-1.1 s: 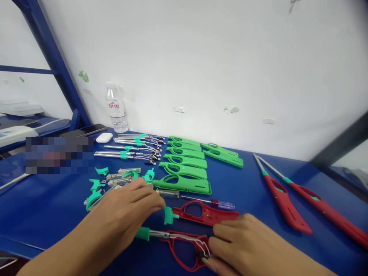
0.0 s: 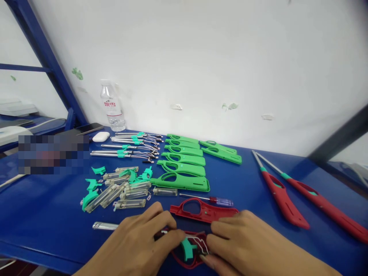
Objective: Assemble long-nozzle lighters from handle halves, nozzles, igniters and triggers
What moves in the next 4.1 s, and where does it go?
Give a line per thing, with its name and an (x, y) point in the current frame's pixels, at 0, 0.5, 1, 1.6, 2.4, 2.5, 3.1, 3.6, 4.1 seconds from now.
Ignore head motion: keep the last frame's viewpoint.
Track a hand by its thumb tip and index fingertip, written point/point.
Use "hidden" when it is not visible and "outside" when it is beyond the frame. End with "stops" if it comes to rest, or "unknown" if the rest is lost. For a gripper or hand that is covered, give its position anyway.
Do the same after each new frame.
left hand: (182, 238)/(186, 236) (170, 234)/(177, 248) (175, 234)/(181, 239) (172, 237)/(183, 239) (186, 249)/(185, 243) (188, 250)/(187, 242) (181, 238)/(182, 247) (182, 240)/(185, 238) (187, 249)/(186, 236)
right hand: (201, 258)/(210, 261) (201, 256)/(214, 269) (199, 249)/(215, 263) (206, 248)/(213, 260) (200, 253)/(217, 262) (199, 255)/(216, 263) (198, 260)/(212, 262) (204, 248)/(214, 259) (206, 248)/(216, 263)

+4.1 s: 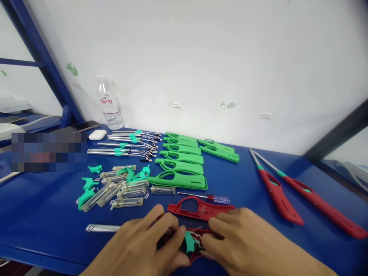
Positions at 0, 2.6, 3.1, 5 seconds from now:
clear lighter fuel tank: hidden (199, 213) (200, 205) (202, 217)
left hand: (185, 247)/(184, 234) (141, 199)/(147, 195) (140, 194)/(146, 202) unknown
right hand: (204, 245)/(213, 260) (221, 215)/(195, 200) (212, 210)/(194, 198) (223, 221)/(197, 212)

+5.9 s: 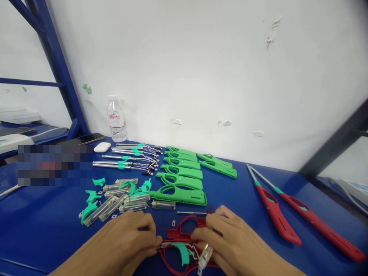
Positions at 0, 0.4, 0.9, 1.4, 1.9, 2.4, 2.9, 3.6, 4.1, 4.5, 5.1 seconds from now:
red handle half with long metal nozzle: (190, 255) (190, 256) (190, 258) (190, 262) stops
clear lighter fuel tank: (205, 257) (206, 257) (209, 261) (209, 264) (200, 237) (199, 236) (199, 236) (198, 244) (197, 246) (197, 248) (199, 240)
left hand: (153, 232)/(158, 258) (156, 236)/(167, 251) (152, 235)/(159, 260) (187, 240)/(190, 225) (169, 235)/(188, 238) (169, 236)/(187, 240) (170, 235)/(189, 237) (172, 238)/(183, 245) (174, 238)/(185, 248) (202, 251)/(196, 236) (172, 236)/(185, 232)
right hand: (208, 231)/(194, 243) (210, 228)/(199, 246) (203, 231)/(196, 244) (194, 241)/(192, 245) (201, 229)/(195, 241) (202, 228)/(196, 242) (204, 231)/(195, 239) (203, 253)/(194, 247) (201, 259)/(193, 249) (198, 259)/(194, 250) (201, 246)/(196, 246)

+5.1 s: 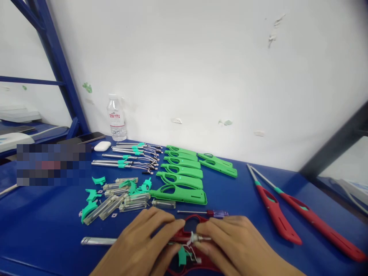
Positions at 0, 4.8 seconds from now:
green plastic trigger: (182, 256) (170, 256)
red handle half with long metal nozzle: (193, 260) (180, 261)
red handle cover half: (198, 222) (185, 259)
right hand: (202, 244)/(197, 245) outside/(183, 243)

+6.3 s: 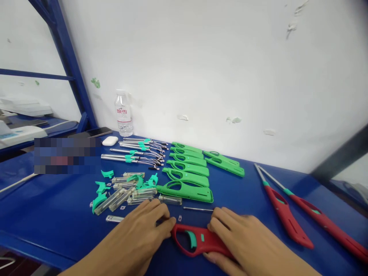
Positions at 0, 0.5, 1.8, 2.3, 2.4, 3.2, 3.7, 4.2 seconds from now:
green plastic trigger: (191, 239) (195, 241) (197, 234) hidden hidden hidden hidden hidden
red handle half with long metal nozzle: (200, 245) (204, 246) (205, 244) (192, 247) (194, 246) (192, 240) (191, 241) (194, 245)
red handle cover half: (205, 241) (208, 242) (211, 240) (197, 242) (198, 240) (198, 236) (199, 240) (204, 246)
left hand: (159, 216)/(178, 230) (136, 214)/(146, 229) (171, 234)/(180, 224) unknown
right hand: (207, 255)/(211, 242) (196, 252)/(208, 236) (201, 256)/(194, 238) (199, 266)/(201, 244) (198, 265)/(201, 243) (210, 257)/(204, 243) (219, 265)/(201, 240) (227, 222)/(212, 232)

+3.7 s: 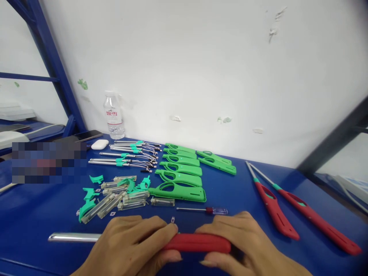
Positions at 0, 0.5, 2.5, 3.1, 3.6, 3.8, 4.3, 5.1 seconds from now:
red handle half with long metal nozzle: (181, 244) (184, 248) (175, 253) (168, 248) stops
red handle cover half: (190, 242) (196, 248) (180, 250) (172, 247) stops
purple-handled screwdriver: (207, 210) (207, 210) (207, 210) (207, 210) (207, 210) (207, 208) (205, 201) (210, 211)
left hand: (173, 250)/(178, 233) (170, 258)/(181, 230) unknown
right hand: (208, 266)/(193, 241) (216, 222)/(204, 232) (191, 258)/(202, 258) (193, 238)/(211, 253) (215, 202)/(210, 202) (218, 204)/(214, 200) (217, 201)/(213, 200) (227, 205)/(220, 204)

